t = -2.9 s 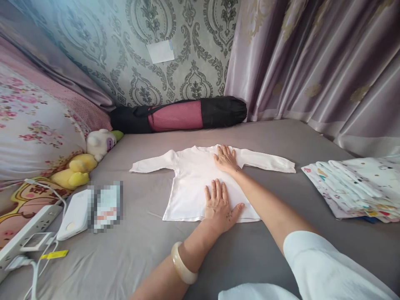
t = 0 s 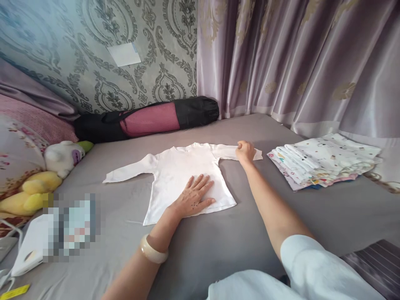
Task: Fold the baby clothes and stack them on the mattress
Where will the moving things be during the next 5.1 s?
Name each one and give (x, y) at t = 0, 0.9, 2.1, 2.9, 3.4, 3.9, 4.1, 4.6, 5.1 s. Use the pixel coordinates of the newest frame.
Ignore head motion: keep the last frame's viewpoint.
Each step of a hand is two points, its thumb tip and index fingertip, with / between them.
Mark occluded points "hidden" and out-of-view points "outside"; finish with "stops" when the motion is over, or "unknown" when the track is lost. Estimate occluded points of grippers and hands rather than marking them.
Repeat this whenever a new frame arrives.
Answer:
left hand: (213, 200)/(214, 183) (212, 155)/(211, 149) (219, 160)/(212, 147) (180, 154)/(181, 155) (176, 153)/(179, 155) (178, 159)/(180, 153) (177, 157)/(180, 151) (176, 160)/(176, 149) (174, 161)/(172, 156)
right hand: (240, 146)/(237, 144) (249, 152)/(252, 149) (227, 124)/(231, 128) (208, 139)/(211, 138) (197, 143)/(192, 148) (223, 134)/(217, 139) (216, 135)/(213, 141) (180, 160)/(182, 152) (183, 160)/(188, 151)

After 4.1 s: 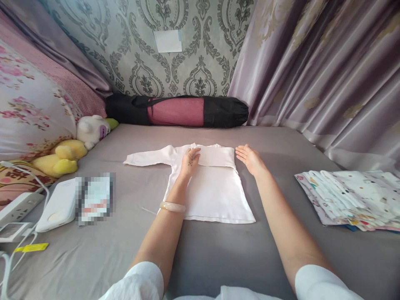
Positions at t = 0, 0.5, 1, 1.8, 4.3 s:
left hand: (198, 155)/(201, 150) (195, 158)/(198, 147) (193, 159)/(191, 152) (193, 158)/(188, 153) unknown
right hand: (244, 143)/(239, 147) (200, 159)/(202, 151) (202, 159)/(208, 151) (222, 157)/(232, 151) (184, 149)/(189, 144)

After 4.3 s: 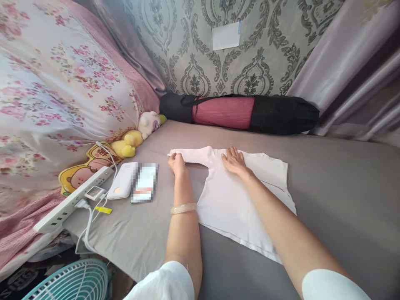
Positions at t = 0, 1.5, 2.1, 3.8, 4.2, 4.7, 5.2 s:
right hand: (224, 154)/(228, 149) (212, 158)/(215, 151) (261, 158)/(255, 157) (274, 170)/(277, 161) (250, 170)/(245, 160) (262, 168)/(268, 161) (263, 168)/(270, 162)

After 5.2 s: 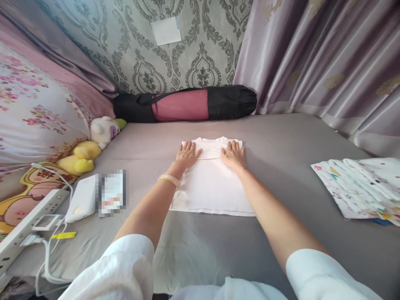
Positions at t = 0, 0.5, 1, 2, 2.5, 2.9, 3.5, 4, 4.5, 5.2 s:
pale pink long-sleeved baby shirt: (212, 173) (212, 173) (212, 173) (212, 173) (213, 177) (213, 180) (217, 193) (219, 183) (218, 171) (216, 167)
left hand: (200, 151)/(194, 144) (200, 163)/(196, 152) (206, 188)/(205, 172) (183, 196)/(177, 182) (176, 199)/(168, 204) (175, 198)/(173, 191) (171, 220)/(170, 218) (151, 178)/(175, 174) (163, 157)/(182, 157) (170, 150)/(184, 151)
right hand: (224, 149)/(229, 143) (221, 159)/(220, 151) (221, 184)/(217, 170) (251, 198)/(248, 183) (257, 206)/(262, 210) (256, 203)/(259, 201) (275, 224)/(273, 221) (296, 190)/(277, 180) (274, 161)/(258, 154) (261, 151)/(245, 149)

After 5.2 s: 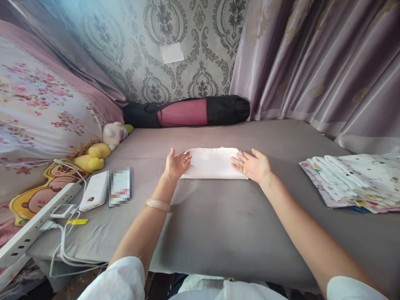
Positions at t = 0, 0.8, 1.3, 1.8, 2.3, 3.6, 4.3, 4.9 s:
left hand: (173, 148)/(185, 150) (179, 148)/(184, 146) (209, 160)/(210, 151) (209, 161)/(208, 154) (205, 160)/(199, 152) (195, 159)/(189, 154) (188, 159)/(185, 154) (184, 159)/(182, 162)
right hand: (251, 148)/(239, 148) (237, 151)/(238, 147) (211, 161)/(209, 152) (211, 163)/(209, 154) (216, 161)/(216, 152) (227, 158)/(233, 152) (232, 157)/(238, 151) (229, 158)/(234, 152)

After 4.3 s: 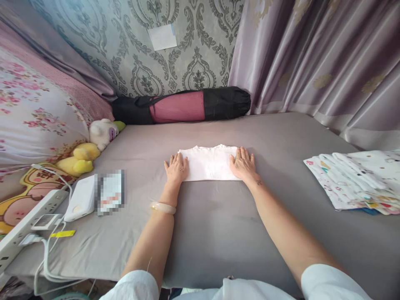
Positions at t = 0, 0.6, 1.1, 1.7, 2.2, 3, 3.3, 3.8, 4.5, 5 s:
left hand: (185, 159)/(181, 154) (180, 159)/(178, 162) (181, 158)/(179, 163) (179, 158)/(179, 162) (164, 151)/(169, 155) (159, 150)/(161, 156) (158, 150)/(161, 155) (155, 152)/(157, 156) (182, 159)/(185, 153) (189, 160)/(193, 155)
right hand: (232, 155)/(238, 149) (228, 156)/(234, 150) (211, 157)/(215, 149) (199, 159)/(203, 150) (195, 158)/(199, 150) (180, 162)/(183, 153) (179, 161)/(182, 153) (170, 164)/(175, 156) (188, 155)/(190, 149) (196, 154)/(201, 148)

